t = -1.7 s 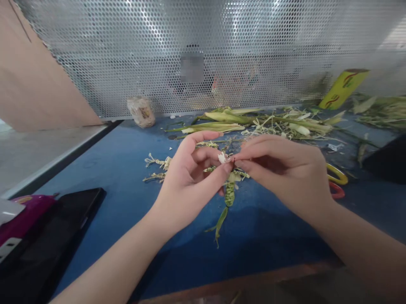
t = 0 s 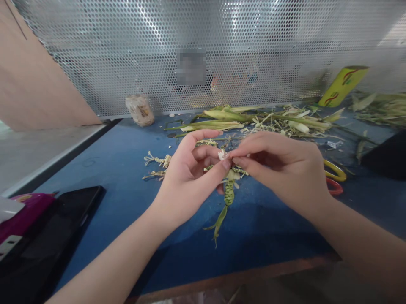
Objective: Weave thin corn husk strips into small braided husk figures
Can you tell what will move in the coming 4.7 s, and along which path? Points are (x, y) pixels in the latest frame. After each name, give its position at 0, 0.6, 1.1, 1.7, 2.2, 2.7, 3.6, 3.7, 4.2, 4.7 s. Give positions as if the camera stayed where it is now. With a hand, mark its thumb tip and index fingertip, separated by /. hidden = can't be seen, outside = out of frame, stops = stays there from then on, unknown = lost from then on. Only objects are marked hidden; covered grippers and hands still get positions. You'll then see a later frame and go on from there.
green braided corn husk figure with long tail: (229, 190) (226, 179) (229, 178) (230, 177) (227, 177) (236, 169) (230, 179) (230, 177) (227, 176) (226, 178)
left hand: (232, 160)/(221, 136) (227, 164)/(211, 126) (226, 166)/(229, 136) (221, 163)/(221, 147) (223, 165)/(215, 115) (217, 160)/(200, 124) (218, 165)/(204, 147) (218, 167)/(209, 148) (217, 165)/(218, 149) (223, 168)/(232, 159)
right hand: (238, 159)/(230, 160) (239, 157)/(233, 157) (237, 161)/(234, 163) (236, 158)/(234, 160) (236, 161)/(234, 162) (240, 148)/(239, 150) (235, 160)/(230, 159) (234, 157)/(230, 151) (234, 158)/(233, 145) (235, 162)/(230, 151)

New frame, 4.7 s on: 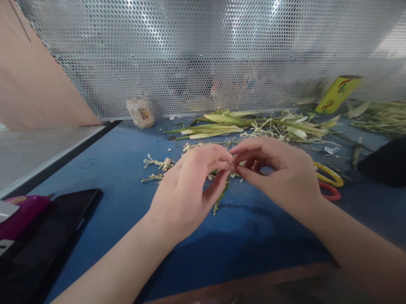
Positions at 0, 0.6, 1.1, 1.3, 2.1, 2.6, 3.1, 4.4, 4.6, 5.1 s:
green braided corn husk figure with long tail: (226, 183) (228, 182) (232, 174) (231, 182) (237, 183) (233, 187) (243, 184) (247, 197) (248, 194) (246, 181)
left hand: (223, 173)/(233, 164) (219, 171)/(232, 156) (225, 173)/(220, 124) (230, 170)/(208, 124) (227, 164)/(214, 137) (228, 168)/(209, 121) (228, 168)/(208, 114) (237, 171)/(192, 123) (236, 171)/(193, 126) (233, 171)/(197, 128)
right hand: (236, 167)/(230, 156) (234, 164)/(230, 147) (236, 161)/(231, 139) (237, 159)/(231, 138) (236, 161)/(230, 140) (235, 161)/(229, 142) (240, 157)/(235, 136) (239, 162)/(234, 136) (240, 162)/(233, 136) (237, 163)/(229, 138)

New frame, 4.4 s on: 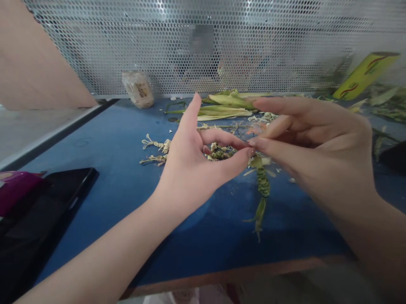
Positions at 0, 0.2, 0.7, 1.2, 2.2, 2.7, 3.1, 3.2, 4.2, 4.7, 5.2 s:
green braided corn husk figure with long tail: (263, 182) (263, 179) (260, 164) (253, 167) (246, 162) (237, 156) (246, 164) (250, 165) (235, 162) (227, 164) (238, 166)
left hand: (252, 151)/(198, 92) (250, 151)/(198, 97) (245, 152)/(202, 100) (243, 149)/(191, 105) (235, 143)/(201, 115) (231, 142)/(199, 114) (234, 142)/(200, 108) (235, 143)/(201, 106) (230, 141)/(212, 111) (223, 146)/(214, 121) (226, 148)/(222, 104)
right hand: (255, 140)/(253, 104) (256, 141)/(252, 105) (252, 141)/(245, 109) (244, 144)/(230, 114) (238, 141)/(224, 114) (256, 126)/(242, 102) (235, 156)/(223, 137) (233, 153)/(225, 142) (234, 140)/(227, 143) (236, 139)/(232, 141) (239, 136)/(235, 140)

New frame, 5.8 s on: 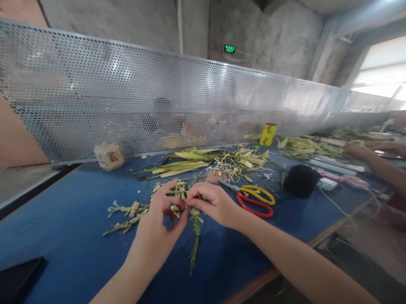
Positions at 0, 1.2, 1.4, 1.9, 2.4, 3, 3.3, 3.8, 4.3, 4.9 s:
green braided corn husk figure with long tail: (196, 226) (192, 223) (188, 220) (187, 218) (186, 219) (185, 215) (187, 216) (187, 218) (187, 217) (190, 222)
left hand: (185, 208)/(175, 181) (190, 205)/(173, 180) (187, 202)/(169, 179) (185, 201)/(171, 184) (184, 207)/(171, 183) (183, 198)/(168, 183) (182, 198)/(167, 184) (182, 203)/(170, 184) (179, 208)/(181, 200) (181, 211)/(183, 206)
right hand: (189, 200)/(187, 205) (191, 197)/(187, 201) (189, 200)/(184, 193) (192, 203)/(186, 206) (190, 203)/(190, 207) (187, 205)/(184, 199) (187, 203)/(182, 199) (185, 201)/(188, 202) (187, 205)/(189, 204) (188, 210)/(191, 208)

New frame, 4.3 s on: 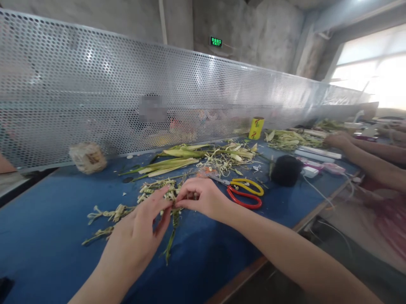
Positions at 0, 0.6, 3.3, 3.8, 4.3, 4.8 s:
green braided corn husk figure with long tail: (176, 219) (178, 223) (174, 228) (174, 231) (171, 228) (165, 226)
left hand: (167, 210)/(169, 201) (168, 213)/(171, 208) (134, 188)/(166, 210) unknown
right hand: (175, 206)/(178, 205) (176, 211)/(179, 210) (180, 217)/(188, 213) (179, 226)/(186, 219) (184, 219)/(189, 213) (177, 229)/(177, 209)

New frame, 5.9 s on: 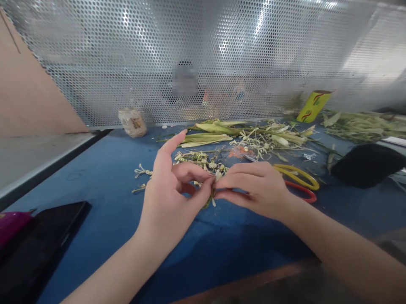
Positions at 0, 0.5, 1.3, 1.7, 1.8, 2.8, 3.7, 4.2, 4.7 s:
green braided corn husk figure with long tail: (210, 198) (210, 197) (211, 210) (212, 212) (212, 213) (213, 202) (213, 207) (221, 197) (221, 195)
left hand: (214, 180)/(185, 135) (212, 178)/(186, 137) (211, 187)/(208, 126) (214, 184)/(195, 114) (210, 184)/(224, 123) (211, 187)/(210, 141) (216, 190)/(228, 141) (213, 194)/(226, 147) (215, 195)/(228, 151)
right hand: (220, 194)/(216, 190) (220, 188)/(218, 191) (223, 188)/(223, 189) (223, 190)/(220, 190) (221, 190)/(221, 190) (221, 177)/(221, 186) (224, 183)/(222, 187) (225, 180)/(223, 185) (223, 186)/(224, 188)

